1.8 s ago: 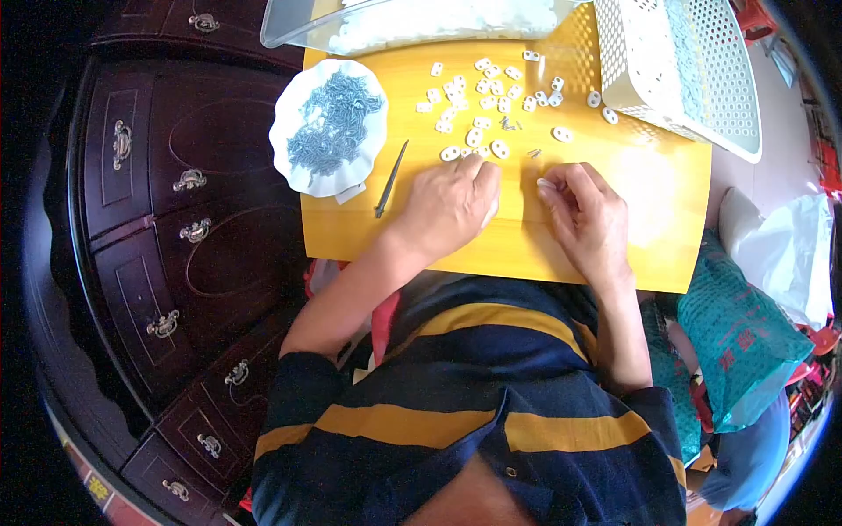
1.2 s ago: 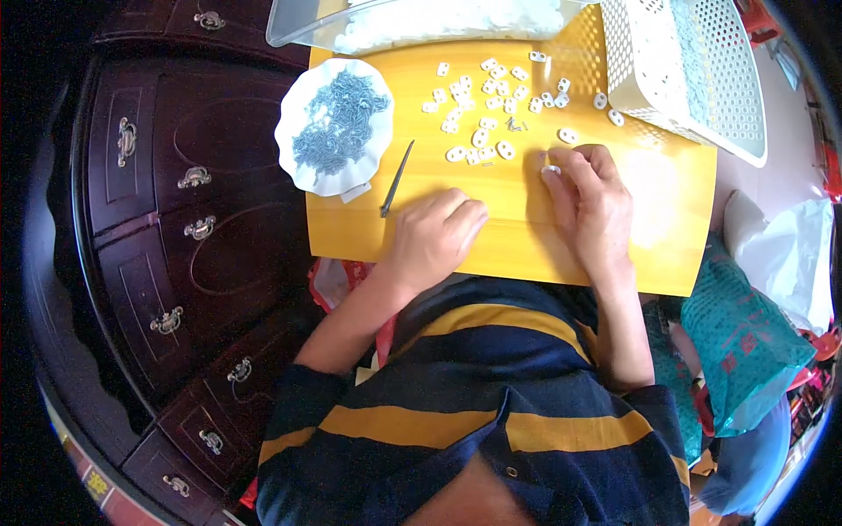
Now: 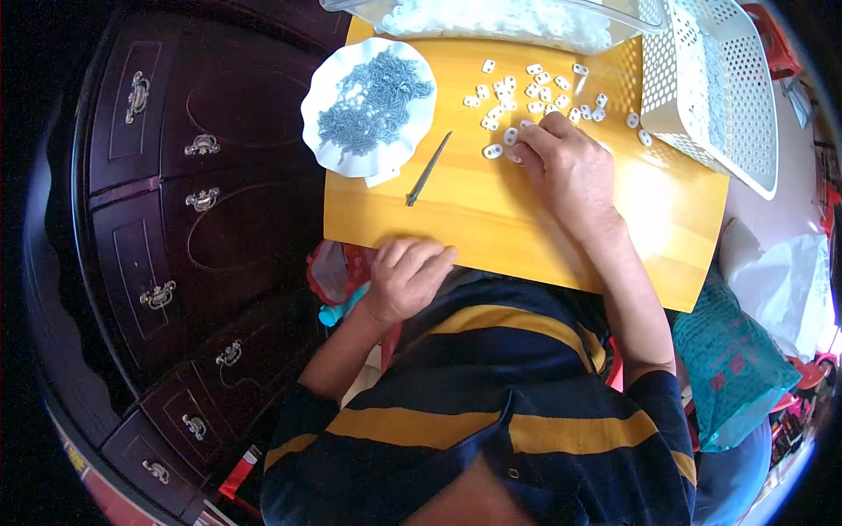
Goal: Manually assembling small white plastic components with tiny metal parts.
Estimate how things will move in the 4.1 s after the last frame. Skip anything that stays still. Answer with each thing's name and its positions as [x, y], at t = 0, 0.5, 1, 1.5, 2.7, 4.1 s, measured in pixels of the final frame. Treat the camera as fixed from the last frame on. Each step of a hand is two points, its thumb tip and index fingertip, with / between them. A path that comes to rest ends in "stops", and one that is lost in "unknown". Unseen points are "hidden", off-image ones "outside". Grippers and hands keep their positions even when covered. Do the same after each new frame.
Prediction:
left hand: [442, 265]/[451, 253] [457, 262]/[458, 259] [517, 227]/[529, 222] [562, 233]/[573, 224] [563, 227]/[571, 206] [557, 229]/[566, 209]
right hand: [525, 150]/[531, 144] [543, 148]/[552, 145] [578, 225]/[578, 219] [586, 231]/[586, 220] [584, 234]/[575, 224] [570, 235]/[565, 233]

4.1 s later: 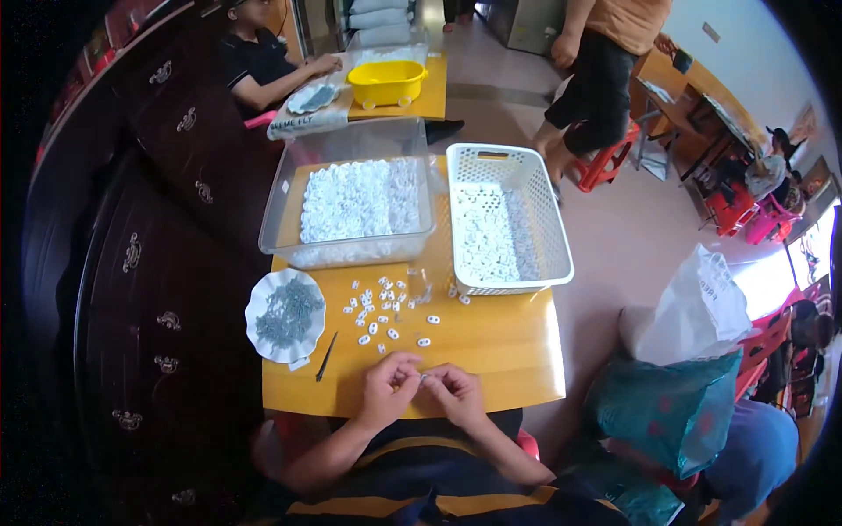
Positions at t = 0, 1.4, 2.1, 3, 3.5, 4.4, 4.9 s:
small white plastic block with holes: [424, 376] [455, 354] [459, 352] [449, 359] [447, 362] [445, 362] hidden
white oval two-hole plastic cover: [424, 342] [431, 346] [430, 354] [434, 358] [435, 360] [441, 361] [456, 354]
left hand: [417, 377]/[418, 362] [427, 352]/[429, 343] [430, 360]/[428, 350] [429, 359]/[434, 348] [430, 360]/[438, 349] [436, 359]/[442, 354] [456, 368]/[457, 342]
right hand: [430, 379]/[427, 379] [462, 355]/[458, 353] [465, 352]/[461, 351] [456, 359]/[450, 357] [453, 362]/[447, 360] [449, 363]/[443, 359] [463, 353]/[454, 353]

